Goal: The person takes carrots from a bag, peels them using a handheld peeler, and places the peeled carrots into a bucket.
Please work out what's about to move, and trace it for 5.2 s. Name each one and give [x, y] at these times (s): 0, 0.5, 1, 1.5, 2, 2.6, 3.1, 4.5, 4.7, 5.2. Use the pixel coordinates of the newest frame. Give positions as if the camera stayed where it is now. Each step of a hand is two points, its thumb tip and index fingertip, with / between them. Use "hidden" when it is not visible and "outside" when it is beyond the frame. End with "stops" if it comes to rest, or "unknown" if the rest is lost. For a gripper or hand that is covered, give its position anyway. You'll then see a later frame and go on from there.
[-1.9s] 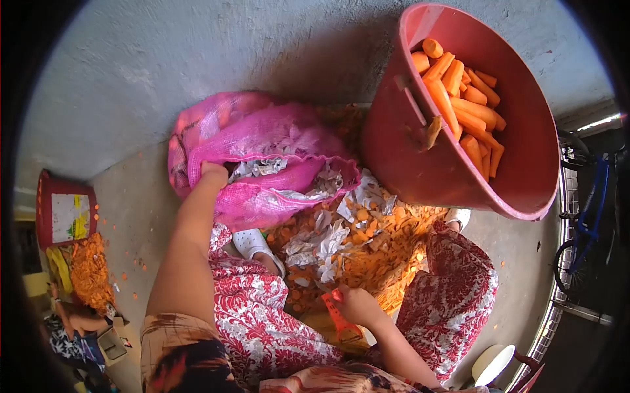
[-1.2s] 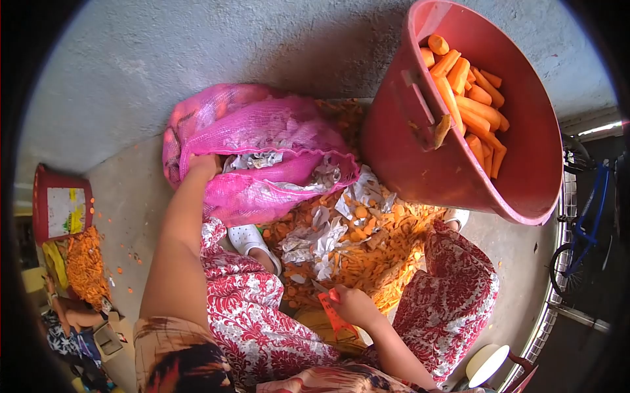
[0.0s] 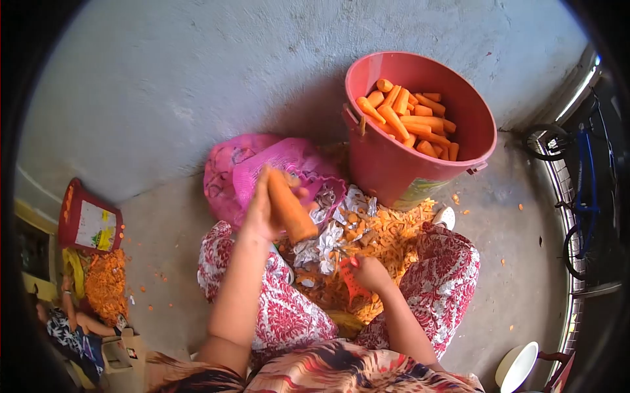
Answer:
large carrot: [290, 206] [343, 273] [337, 257] [338, 255] [347, 254] [355, 261] [355, 260] [338, 263] [342, 266] [356, 284]
orange plastic peeler: [353, 282] [397, 264] [364, 292] [350, 294] [355, 293] [357, 291] [358, 292] [379, 273] [392, 265] [384, 256]
small red-handled knife: [350, 258] [427, 245] [380, 270] [365, 273] [371, 270] [373, 267] [374, 268] [402, 259] [423, 251] [410, 243]
left hand: [270, 167]/[289, 181] [338, 256]/[348, 260] [335, 255]/[331, 246] [337, 255]/[330, 247] [345, 257]/[345, 251] [348, 259]/[351, 256] [352, 265]/[351, 256] [326, 242]/[339, 247] [334, 247]/[348, 250] [358, 262]/[370, 270]
right hand: [352, 263]/[357, 264] [412, 243]/[404, 246] [375, 274]/[373, 275] [359, 282]/[360, 284] [365, 277]/[365, 281] [370, 269]/[368, 274] [364, 274]/[359, 274] [396, 253]/[389, 255] [409, 246]/[403, 250] [408, 235]/[399, 239]

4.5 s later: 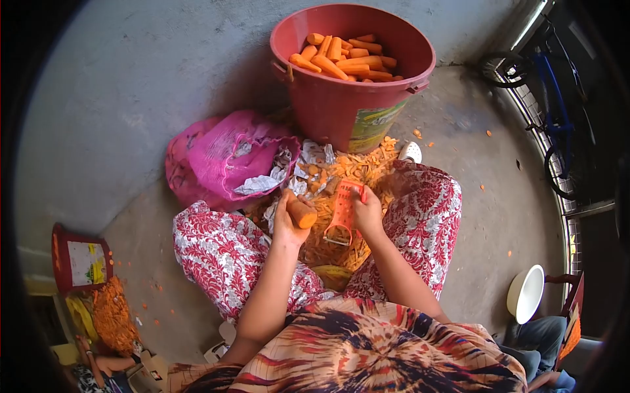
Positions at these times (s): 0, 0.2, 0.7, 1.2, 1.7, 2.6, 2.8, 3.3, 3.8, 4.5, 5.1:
large carrot: [300, 211] [305, 213] [321, 226] [319, 228] [326, 224] [321, 223] [320, 236] [326, 226] [328, 235] [325, 237] [323, 237]
orange plastic peeler: [344, 211] [351, 196] [341, 190] [331, 203] [373, 154] [357, 174] [329, 207] [371, 165] [341, 192] [331, 205] [330, 206]
small red-handled knife: [363, 192] [380, 175] [364, 170] [352, 171] [395, 145] [381, 157] [353, 181] [396, 152] [364, 173] [348, 181] [351, 183]
left hand: [283, 193]/[296, 194] [292, 195]/[306, 196] [316, 203]/[331, 208] [315, 203]/[327, 198] [317, 207]/[333, 212] [313, 204]/[331, 210] [314, 202]/[330, 206] [318, 207]/[333, 212] [321, 210]/[336, 216] [319, 210]/[334, 215] [313, 205]/[331, 209]
right hand: [355, 187]/[350, 191] [363, 173]/[358, 179] [359, 163]/[352, 169] [339, 173]/[336, 183] [379, 142]/[375, 151] [369, 156]/[367, 166] [338, 180]/[336, 187] [381, 151]/[375, 158] [357, 168]/[355, 175] [343, 176]/[345, 184] [339, 180]/[339, 189]

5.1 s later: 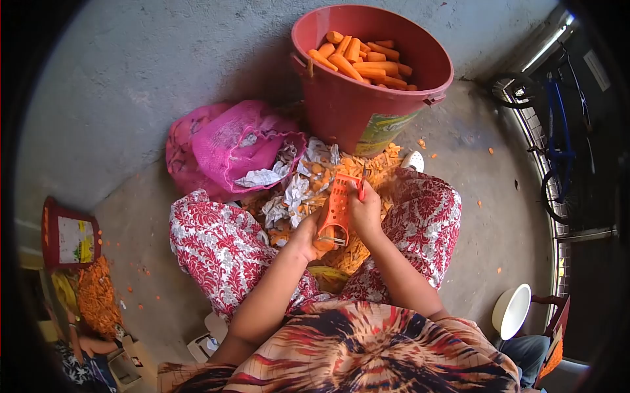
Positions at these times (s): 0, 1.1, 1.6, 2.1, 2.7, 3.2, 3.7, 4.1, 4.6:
large carrot: [326, 239] [333, 234] [325, 237] [328, 225] [334, 232] [325, 238] [326, 223] [324, 236] [327, 230]
orange plastic peeler: [338, 208] [379, 168] [335, 209] [357, 192] [368, 176] [334, 211] [358, 188] [332, 210] [350, 196]
small red-handled knife: [361, 187] [402, 162] [360, 188] [386, 178] [392, 165] [357, 190] [387, 170] [354, 191] [377, 178]
left hand: [319, 205]/[336, 210] [330, 213]/[342, 221] [323, 206]/[337, 209] [325, 207]/[340, 213] [330, 213]/[344, 223] [321, 205]/[337, 207] [320, 206]/[333, 213] [321, 204]/[336, 209] [321, 208]/[338, 215]
right hand: [350, 183]/[349, 192] [391, 158]/[386, 165] [345, 185]/[347, 195] [373, 170]/[367, 174] [383, 160]/[379, 168] [345, 186]/[346, 196] [375, 166]/[370, 174] [343, 186]/[346, 196] [364, 172]/[360, 178]

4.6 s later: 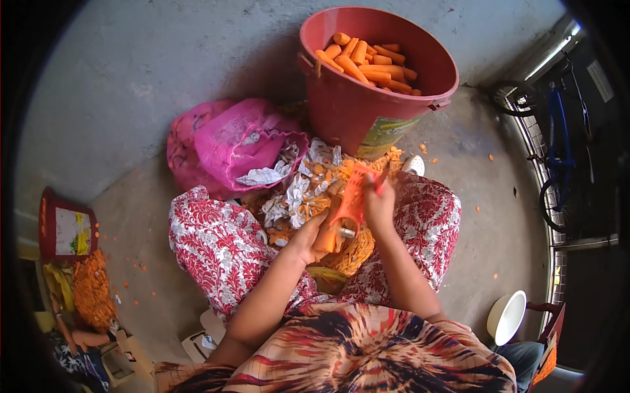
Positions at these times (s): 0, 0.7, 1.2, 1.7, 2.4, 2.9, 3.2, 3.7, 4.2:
large carrot: [329, 231] [328, 231] [332, 235] [327, 240] [319, 227] [333, 235] [321, 219] [312, 213] [327, 234]
orange plastic peeler: [353, 197] [356, 195] [385, 170] [334, 214] [338, 208] [390, 167] [365, 196] [346, 229] [353, 197]
small red-handled knife: [381, 181] [386, 177] [407, 168] [357, 197] [363, 186] [417, 163] [382, 181] [339, 202] [384, 186]
left hand: [324, 209]/[340, 216] [325, 209]/[339, 215] [331, 216]/[348, 228] [322, 209]/[337, 213] [319, 204]/[334, 206] [330, 212]/[341, 225] [321, 202]/[328, 209] [308, 192]/[321, 203] [324, 210]/[336, 218]
right hand: [369, 174]/[364, 180] [372, 174]/[366, 179] [398, 162]/[393, 170] [348, 189]/[349, 195] [349, 182]/[352, 195] [408, 155]/[403, 164] [376, 177]/[375, 181] [348, 213]/[348, 207] [372, 179]/[370, 190]

